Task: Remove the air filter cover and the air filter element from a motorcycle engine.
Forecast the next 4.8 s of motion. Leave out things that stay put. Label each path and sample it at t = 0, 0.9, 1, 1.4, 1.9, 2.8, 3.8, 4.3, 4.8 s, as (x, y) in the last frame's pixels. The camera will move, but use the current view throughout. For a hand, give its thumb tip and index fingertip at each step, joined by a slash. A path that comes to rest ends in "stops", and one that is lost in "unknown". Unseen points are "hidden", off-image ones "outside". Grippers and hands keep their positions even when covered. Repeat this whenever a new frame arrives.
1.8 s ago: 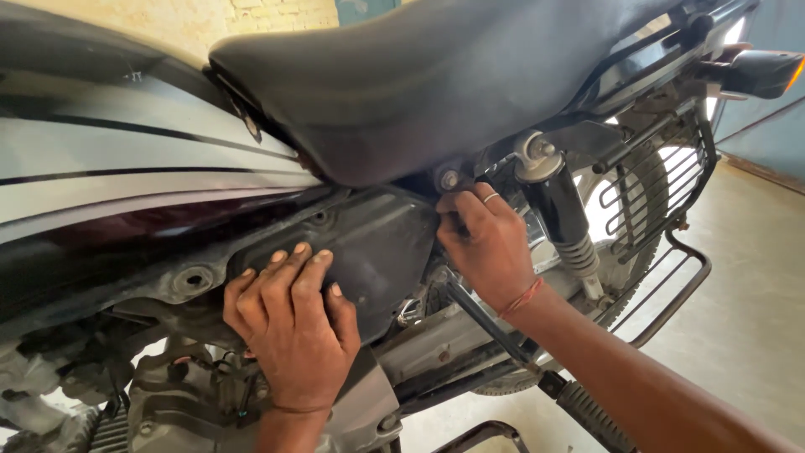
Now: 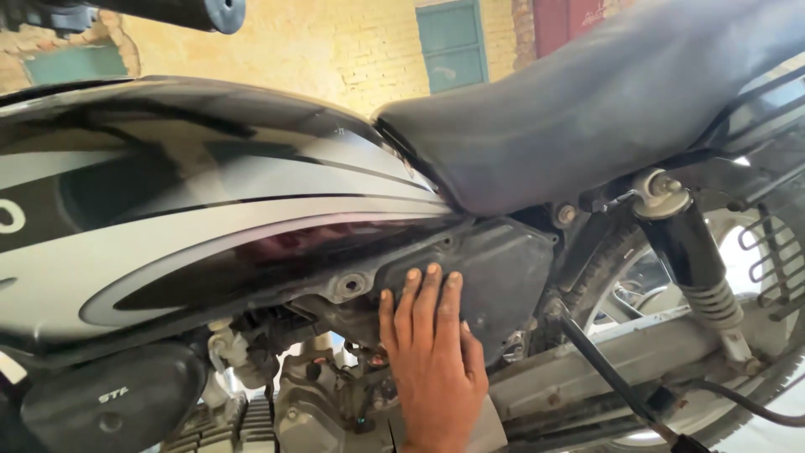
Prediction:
black plastic air filter cover: (478, 287) (478, 287) (478, 287) (469, 288) (472, 292) (456, 286) (440, 295) (462, 328) (505, 328)
left hand: (464, 324)/(450, 275) (426, 377)/(407, 353) (425, 379)/(404, 353) (437, 368)/(413, 336) (442, 373)/(415, 339) (448, 394)/(414, 352) (415, 389)/(406, 368) (569, 300)/(555, 244) (585, 298)/(579, 244)
right hand: (573, 424)/(571, 399) (522, 308)/(549, 259) (519, 309)/(544, 256) (523, 316)/(533, 258) (541, 319)/(533, 270) (484, 368)/(479, 359) (477, 386)/(468, 348) (502, 396)/(491, 381) unknown

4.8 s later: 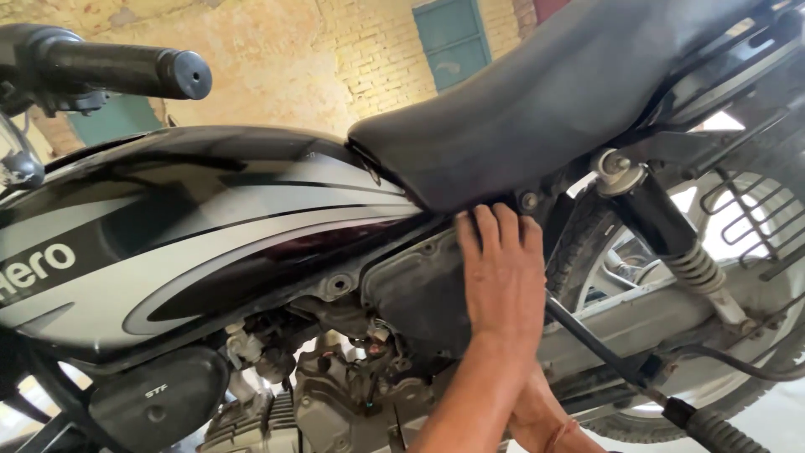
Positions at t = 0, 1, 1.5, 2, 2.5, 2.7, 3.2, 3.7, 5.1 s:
black plastic air filter cover: (440, 296) (463, 294) (470, 410) (515, 443) outside outside outside outside outside
left hand: (536, 264)/(525, 214) (469, 248)/(428, 221) (431, 322)/(429, 308) (446, 387)/(448, 374) outside/(396, 449) outside/(394, 449) outside/(391, 452) outside outside/(411, 440)

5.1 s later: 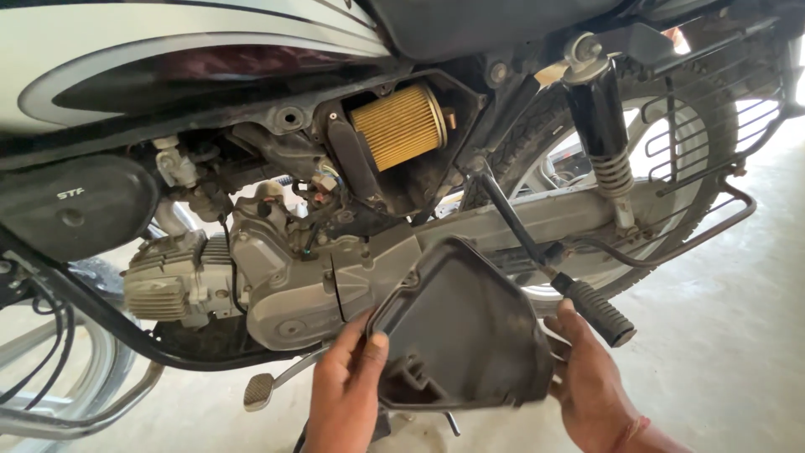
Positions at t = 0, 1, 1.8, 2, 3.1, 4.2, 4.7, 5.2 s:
black plastic air filter cover: (463, 333) (459, 397) (467, 405) (471, 395) (498, 369) (491, 292) (502, 340) (502, 374)
left hand: (385, 337)/(382, 309) (362, 334)/(389, 333) (367, 345)/(376, 338) (371, 339)/(379, 334) (386, 287)/(382, 288) (352, 312)/(401, 336) (374, 344)/(396, 360) (382, 355)/(406, 369)
right hand: (564, 311)/(535, 320) (552, 316)/(520, 327) (554, 302)/(520, 316) (553, 295)/(520, 306) (563, 311)/(551, 318) (562, 321)/(563, 263) (579, 310)/(547, 333) (574, 315)/(537, 351)

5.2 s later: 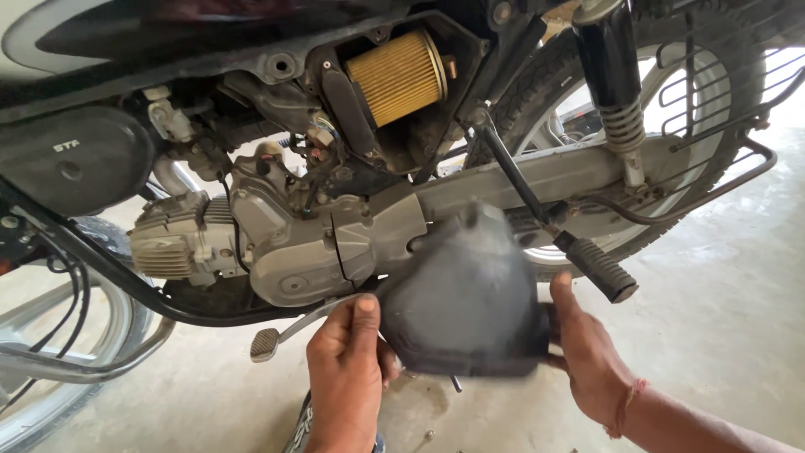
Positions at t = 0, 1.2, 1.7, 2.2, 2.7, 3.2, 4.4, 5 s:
black plastic air filter cover: (463, 299) (493, 410) (548, 418) (513, 363) (495, 350) stops
small metal screw: (556, 438) (556, 438) (556, 438) (556, 438) (556, 438) (531, 422) (435, 405) (454, 394)
left hand: (366, 302)/(391, 318) (432, 330)/(418, 318) (438, 365)/(437, 379) (411, 376)/(419, 392) (438, 384)/(440, 405) (430, 376)/(432, 394) (402, 377)/(410, 392) (402, 389)/(406, 401)
right hand: (560, 273)/(524, 309) (530, 396)/(530, 381) (606, 401)/(588, 417) (557, 348)/(538, 354) (540, 392)/(543, 382) (534, 426)/(530, 420) (443, 413)/(436, 402) (450, 411)/(452, 406)

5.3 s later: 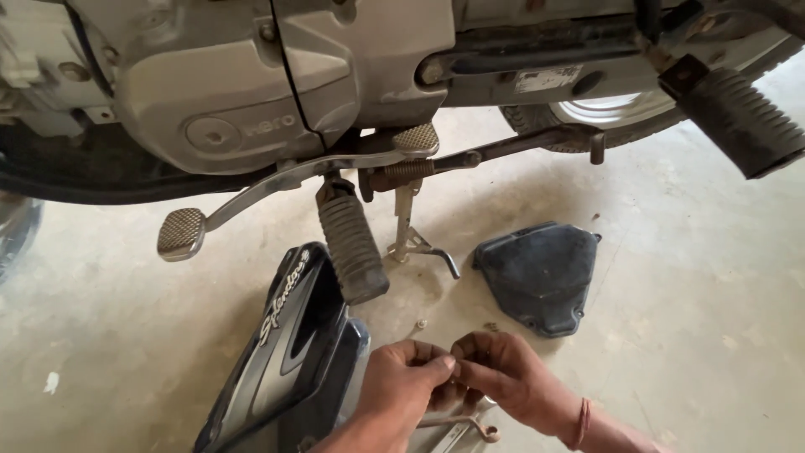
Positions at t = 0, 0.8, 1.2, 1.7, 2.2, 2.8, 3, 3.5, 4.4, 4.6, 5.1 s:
long silver ring spanner: (453, 437) (453, 437) (453, 437) (453, 437) (453, 437) (453, 437) (453, 437) (453, 437) (453, 437) (453, 437) outside
rusty offset ring spanner: (438, 422) (438, 422) (438, 422) (438, 422) (438, 422) (438, 422) (438, 422) (438, 422) (438, 422) (438, 422) outside
yellow screwdriver with green handle: (397, 439) (397, 439) (397, 439) (397, 439) (397, 439) (397, 439) (397, 439) (397, 439) (397, 439) (397, 439) outside
small metal screw: (454, 366) (480, 366) (481, 369) (488, 365) (490, 290) (470, 278) (469, 287) (470, 311) (486, 317) (483, 316) (478, 314)
left hand: (450, 360)/(448, 364) (471, 352)/(475, 356) (479, 362)/(480, 365) (491, 361)/(490, 360) (488, 290)/(492, 287) (473, 269)/(470, 273) (472, 281)/(466, 285) (468, 302)/(466, 309) (433, 358)/(435, 351) (442, 367)/(436, 357) (430, 397)/(425, 397)
right hand: (457, 362)/(451, 368) (501, 374)/(491, 357) (501, 380)/(491, 366) (507, 373)/(499, 358) (500, 299)/(491, 287) (480, 285)/(479, 286) (477, 297)/(474, 294) (485, 317)/(484, 311) (493, 324)/(492, 318) (481, 344)/(481, 337) (471, 404)/(476, 371)

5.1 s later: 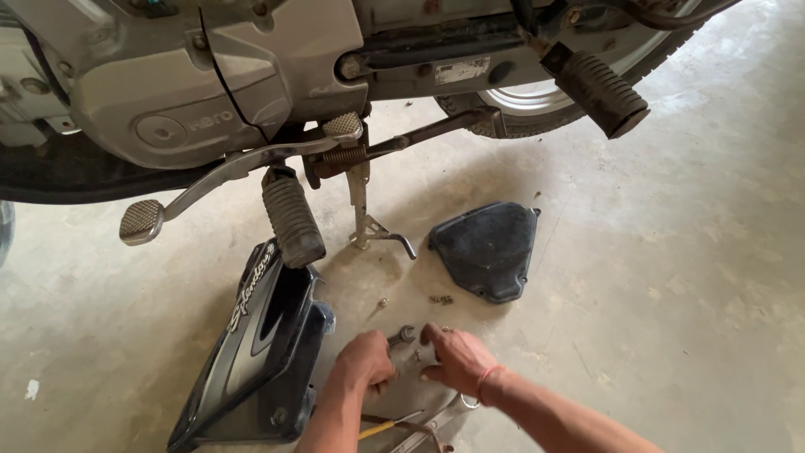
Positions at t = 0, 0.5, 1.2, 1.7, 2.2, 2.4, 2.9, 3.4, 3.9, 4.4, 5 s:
small metal screw: (416, 356) (416, 323) (421, 271) (422, 271) (420, 279) (417, 283) (425, 290) hidden hidden hidden hidden
left hand: (389, 374)/(384, 375) (411, 324)/(409, 325) (416, 272)/(416, 269) (413, 270)/(418, 268) (405, 269)/(410, 270) (399, 270)/(406, 273) (391, 298)/(392, 299) (383, 364)/(384, 346) (388, 352)/(384, 345) (399, 311)/(402, 319) (399, 314)/(403, 322)
right hand: (422, 375)/(427, 346) (419, 321)/(423, 315) (428, 263)/(425, 267) (428, 265)/(419, 267) (441, 258)/(428, 269) (437, 259)/(428, 271) (426, 287)/(425, 288) (445, 304)/(445, 299) (438, 311)/(440, 312) (410, 317)/(404, 315) (407, 320)/(404, 311)

